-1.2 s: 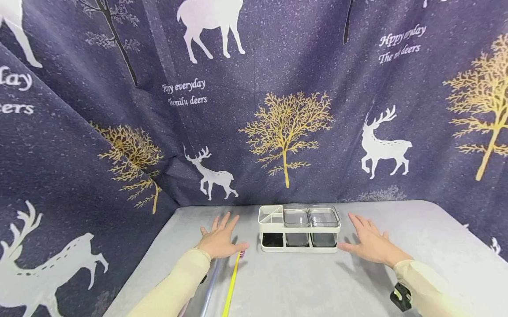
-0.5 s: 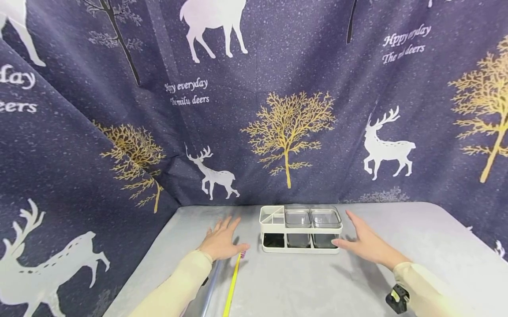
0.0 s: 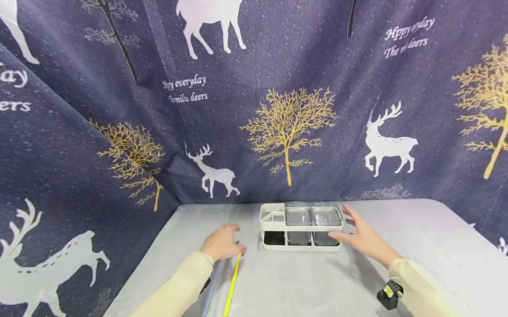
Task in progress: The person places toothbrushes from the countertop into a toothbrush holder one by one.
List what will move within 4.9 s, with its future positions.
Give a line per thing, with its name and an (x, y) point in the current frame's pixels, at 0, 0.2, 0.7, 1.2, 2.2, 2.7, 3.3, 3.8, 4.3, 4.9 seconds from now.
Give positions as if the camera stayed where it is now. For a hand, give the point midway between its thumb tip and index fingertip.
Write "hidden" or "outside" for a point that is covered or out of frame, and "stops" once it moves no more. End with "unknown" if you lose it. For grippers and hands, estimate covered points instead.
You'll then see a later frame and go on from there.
yellow toothbrush: (233, 283) (233, 283) (233, 283) (234, 280) (233, 278) (238, 256) (243, 228) (248, 213) (254, 199) (257, 193)
left hand: (241, 239) (240, 244) (238, 255) (236, 259) (237, 255) (241, 234) (238, 206) (236, 193) (237, 183) (241, 180)

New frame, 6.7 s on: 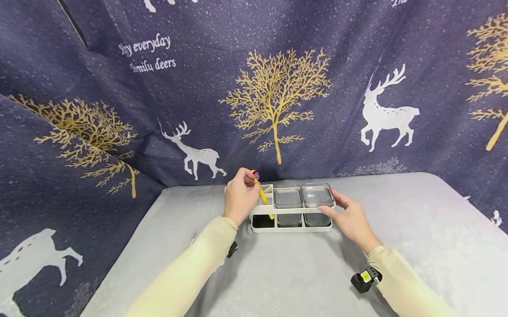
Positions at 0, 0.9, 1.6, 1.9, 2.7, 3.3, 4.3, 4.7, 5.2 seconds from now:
light blue toothbrush: (197, 274) (197, 274) (197, 274) (197, 274) (197, 274) (197, 274) (196, 268) (198, 265) (199, 260)
left hand: (255, 181) (257, 187) (239, 182) (224, 191) (204, 239) (200, 247) (203, 248) (205, 244) (205, 238)

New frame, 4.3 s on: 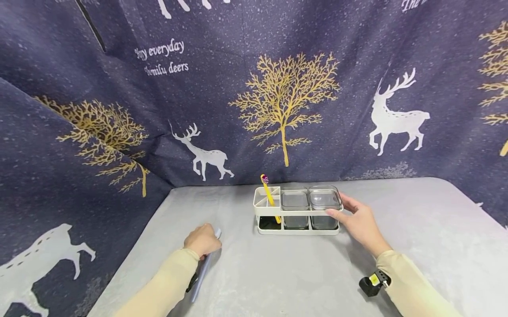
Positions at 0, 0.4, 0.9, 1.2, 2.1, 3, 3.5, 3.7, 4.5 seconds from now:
light blue toothbrush: (205, 266) (207, 263) (208, 258) (214, 252) (229, 220) (243, 198) (245, 185) (247, 182) (256, 183)
left hand: (211, 247) (213, 244) (213, 237) (218, 231) (226, 202) (229, 182) (232, 173) (234, 172) (246, 172)

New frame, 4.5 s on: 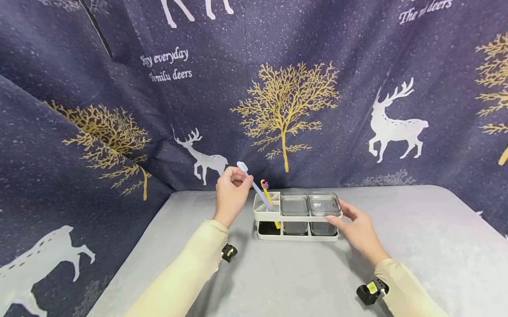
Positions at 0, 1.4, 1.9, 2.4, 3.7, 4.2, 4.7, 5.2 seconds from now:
light blue toothbrush: (256, 188) (266, 197) (268, 204) stops
left hand: (247, 177) (260, 187) (262, 194) (263, 197) (243, 202) (220, 220) (207, 232) (197, 240)

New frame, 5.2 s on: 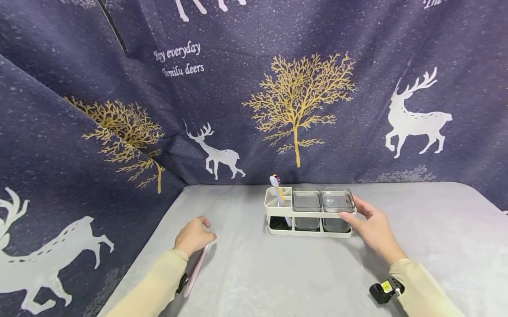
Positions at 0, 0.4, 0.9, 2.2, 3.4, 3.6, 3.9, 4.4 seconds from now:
pink toothbrush: (198, 265) (198, 265) (199, 265) (197, 259) (222, 231) (228, 224) (236, 214) (250, 198)
left hand: (209, 233) (205, 245) (204, 247) (211, 238) (225, 216) (228, 211) (235, 202) (245, 188)

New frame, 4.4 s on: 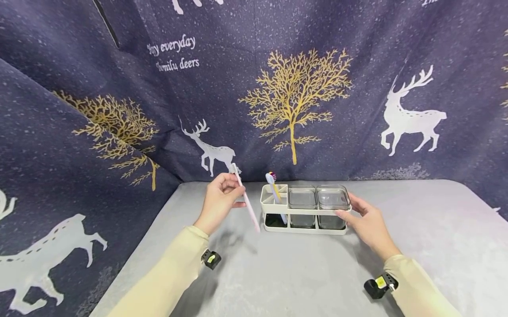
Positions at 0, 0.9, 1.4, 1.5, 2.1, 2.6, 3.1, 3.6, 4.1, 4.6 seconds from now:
pink toothbrush: (246, 198) (254, 180) (255, 177) (256, 177) (261, 179) (267, 184) (272, 191) (274, 197) stops
left hand: (241, 186) (244, 170) (247, 168) (247, 167) (255, 171) (262, 174) (266, 181) (270, 188) (271, 193) (272, 196)

